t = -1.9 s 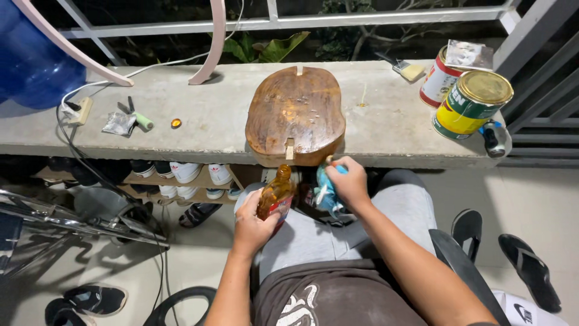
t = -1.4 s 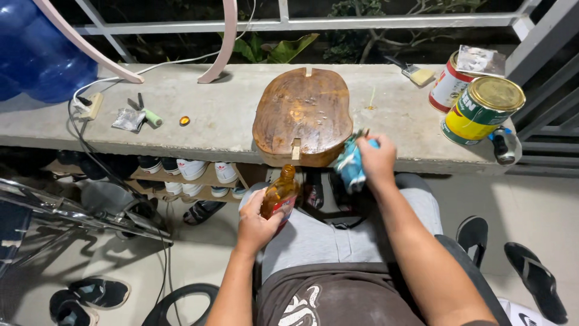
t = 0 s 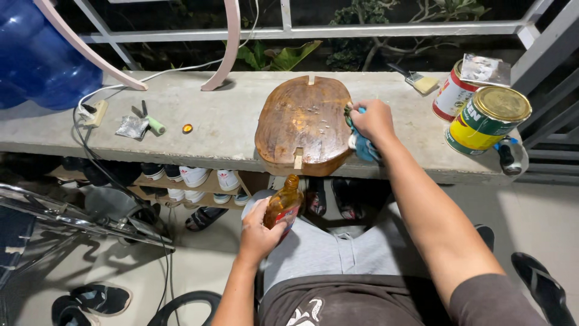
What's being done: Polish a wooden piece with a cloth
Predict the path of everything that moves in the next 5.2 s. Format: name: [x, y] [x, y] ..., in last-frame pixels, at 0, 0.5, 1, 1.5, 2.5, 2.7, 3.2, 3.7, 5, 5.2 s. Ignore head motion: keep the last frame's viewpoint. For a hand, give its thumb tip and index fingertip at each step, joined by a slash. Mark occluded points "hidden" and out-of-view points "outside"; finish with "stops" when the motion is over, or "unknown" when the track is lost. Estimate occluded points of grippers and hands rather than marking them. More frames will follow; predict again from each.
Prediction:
amber bottle with red label: [284, 206] [282, 205] [280, 201] [276, 186] [270, 189] [269, 196] [316, 211] [332, 194] [304, 207] [295, 210]
blue stained cloth: [361, 141] [352, 124] [344, 191] [361, 157] [362, 187] [378, 191] [372, 201] [381, 203] [366, 194] [360, 198]
left hand: [288, 219]/[276, 199] [281, 219]/[277, 198] [285, 215]/[274, 195] [280, 193]/[272, 173] [274, 200]/[266, 179] [273, 206]/[264, 184] [313, 234]/[308, 208] [323, 207]/[320, 193] [309, 223]/[299, 201] [301, 222]/[290, 201]
right hand: [352, 112]/[350, 111] [348, 109]/[341, 107] [344, 167]/[347, 163] [366, 130]/[368, 127] [361, 161]/[361, 156] [378, 166]/[378, 161] [361, 180]/[362, 169] [371, 185]/[367, 177] [365, 170]/[364, 162] [366, 175]/[366, 169]

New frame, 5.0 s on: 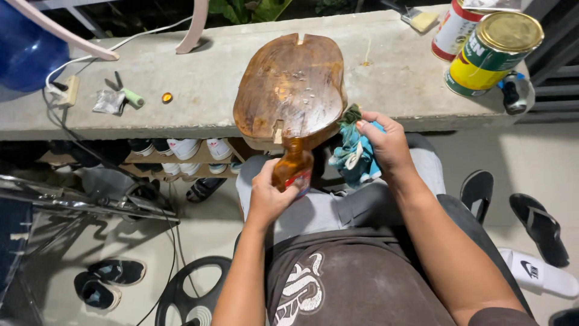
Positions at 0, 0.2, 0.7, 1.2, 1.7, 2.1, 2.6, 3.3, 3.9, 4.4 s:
amber bottle with red label: [293, 169] [284, 173] [284, 178] [287, 176] [288, 174] [294, 174] [300, 176] stops
blue stained cloth: [356, 149] [351, 154] [344, 147] [329, 160] [339, 153] [343, 148] [347, 138] [351, 136] [350, 116] [350, 118]
left hand: [299, 185]/[288, 164] [292, 184]/[279, 164] [291, 189]/[279, 171] [295, 187]/[282, 169] [295, 184]/[284, 167] [302, 184]/[290, 167] [305, 187]/[296, 169] stops
right hand: [354, 125]/[352, 117] [355, 130]/[355, 124] [345, 132]/[345, 134] [329, 150]/[329, 152] [334, 148]/[333, 143] [339, 139]/[337, 137] [345, 114]/[341, 112] [345, 108]/[339, 109] [349, 84]/[343, 83] [352, 92]/[350, 94]

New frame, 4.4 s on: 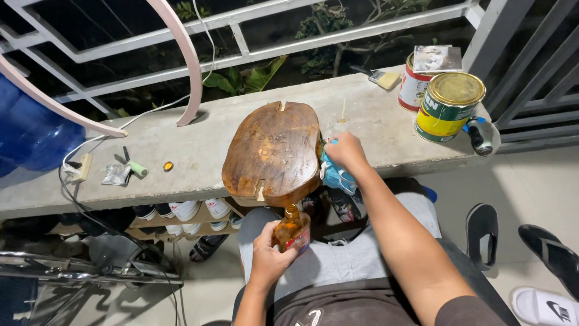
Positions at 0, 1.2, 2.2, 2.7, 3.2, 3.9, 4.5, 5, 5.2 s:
round wooden slab piece: [271, 152] [271, 152] [271, 152] [271, 156] [266, 156] [275, 154] [284, 156] [313, 155] [309, 151]
amber bottle with red label: [291, 231] [291, 231] [282, 228] [234, 223] [225, 219] [246, 229] [256, 226] [308, 244] [306, 239]
blue stained cloth: [335, 171] [324, 204] [315, 205] [309, 224] [307, 236] [332, 233] [335, 227] [373, 198] [369, 193]
left hand: [299, 241]/[288, 225] [296, 243]/[287, 226] [288, 239]/[276, 224] [246, 228]/[231, 214] [235, 230]/[224, 200] [258, 242]/[253, 216] [263, 236]/[257, 211] [310, 260]/[307, 231] [307, 256]/[305, 227]
right hand: [332, 148]/[331, 150] [325, 188]/[325, 189] [316, 193]/[315, 194] [304, 211]/[304, 210] [299, 211]/[301, 208] [323, 206]/[325, 202] [335, 197]/[339, 196] [379, 170]/[383, 167] [376, 164]/[380, 160]

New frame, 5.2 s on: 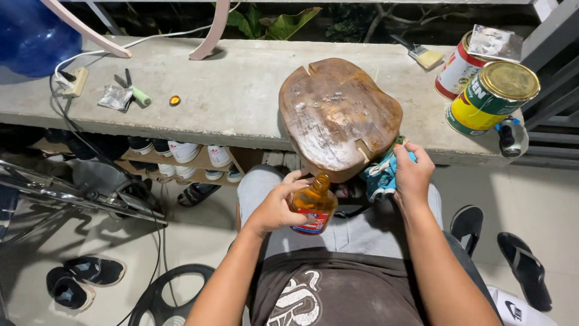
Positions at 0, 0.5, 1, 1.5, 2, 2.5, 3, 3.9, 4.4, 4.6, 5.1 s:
round wooden slab piece: [339, 117] [305, 101] [321, 95] [322, 97] [321, 98] [316, 100] [308, 107] stops
amber bottle with red label: [313, 206] [281, 183] [317, 185] [314, 194] [320, 184] [306, 182] [293, 193] [308, 200] [324, 179] [333, 171] [316, 170]
blue stained cloth: [383, 174] [350, 159] [375, 145] [386, 180] [394, 108] [385, 123] [379, 149] [368, 180] [379, 183] [392, 181] [377, 182]
left hand: [311, 223]/[314, 195] [281, 198]/[281, 170] [314, 200]/[314, 174] [315, 207]/[318, 185] [324, 197]/[324, 172] [310, 191]/[307, 166] [298, 207]/[295, 179] [312, 209]/[312, 193] [333, 183]/[324, 175] [348, 180]/[336, 164] [329, 175]/[321, 162]
right hand: [398, 146]/[402, 143] [355, 129]/[358, 127] [377, 118]/[380, 115] [392, 145]/[389, 141] [399, 77]/[400, 71] [385, 93]/[385, 88] [371, 122]/[374, 117] [351, 160]/[349, 143] [371, 162]/[373, 150] [382, 163]/[385, 152] [368, 157]/[369, 148]

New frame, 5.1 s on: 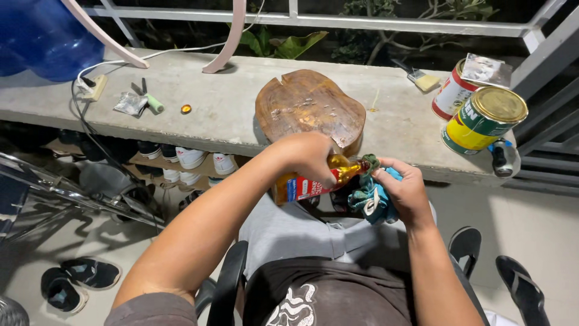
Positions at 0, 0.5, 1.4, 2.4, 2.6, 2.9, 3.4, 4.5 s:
amber bottle with red label: [317, 179] [319, 194] [303, 205] [303, 209] stops
blue stained cloth: [375, 194] [364, 199] [339, 183] [341, 186] [333, 193] [333, 188] [341, 191] [332, 148]
left hand: [329, 184]/[322, 172] [316, 213]/[316, 197] [307, 215]/[305, 193] [304, 220]/[305, 197] stops
right hand: [367, 170]/[368, 162] [351, 180]/[347, 169] [342, 172]/[343, 166] [347, 174]/[348, 170] [339, 178]/[342, 173] [339, 171]/[341, 165] [342, 166]/[339, 158] [337, 146]/[337, 144]

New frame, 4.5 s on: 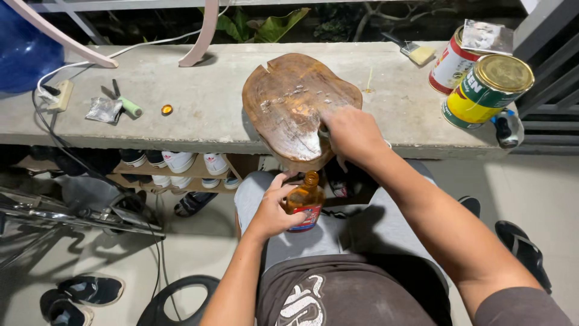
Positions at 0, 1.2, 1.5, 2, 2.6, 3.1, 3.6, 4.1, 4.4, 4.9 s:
round wooden slab piece: [300, 110] [300, 110] [300, 110] [300, 110] [300, 110] [300, 110] [300, 110] [300, 110] [317, 108] [317, 107]
amber bottle with red label: [304, 204] [303, 201] [303, 201] [305, 203] [305, 200] [304, 202] [305, 198] [306, 199] [327, 194] [329, 195]
blue stained cloth: [326, 134] [325, 137] [325, 137] [350, 152] [356, 187] [351, 178] [345, 171] [368, 180] [360, 161] [360, 164]
left hand: [305, 214]/[305, 190] [307, 211]/[306, 188] [306, 212]/[304, 189] [309, 211]/[307, 189] [307, 209]/[311, 189] [306, 210]/[308, 190] [307, 206]/[307, 190] [308, 208]/[307, 190] [326, 206]/[326, 186] [330, 207]/[331, 185]
right hand: [331, 132]/[330, 130] [338, 142]/[331, 134] [338, 145]/[333, 137] [361, 153]/[355, 147] [358, 165]/[347, 149] [356, 161]/[348, 145] [343, 150]/[340, 147] [369, 167]/[364, 152] [369, 151]/[366, 137] [369, 156]/[368, 147]

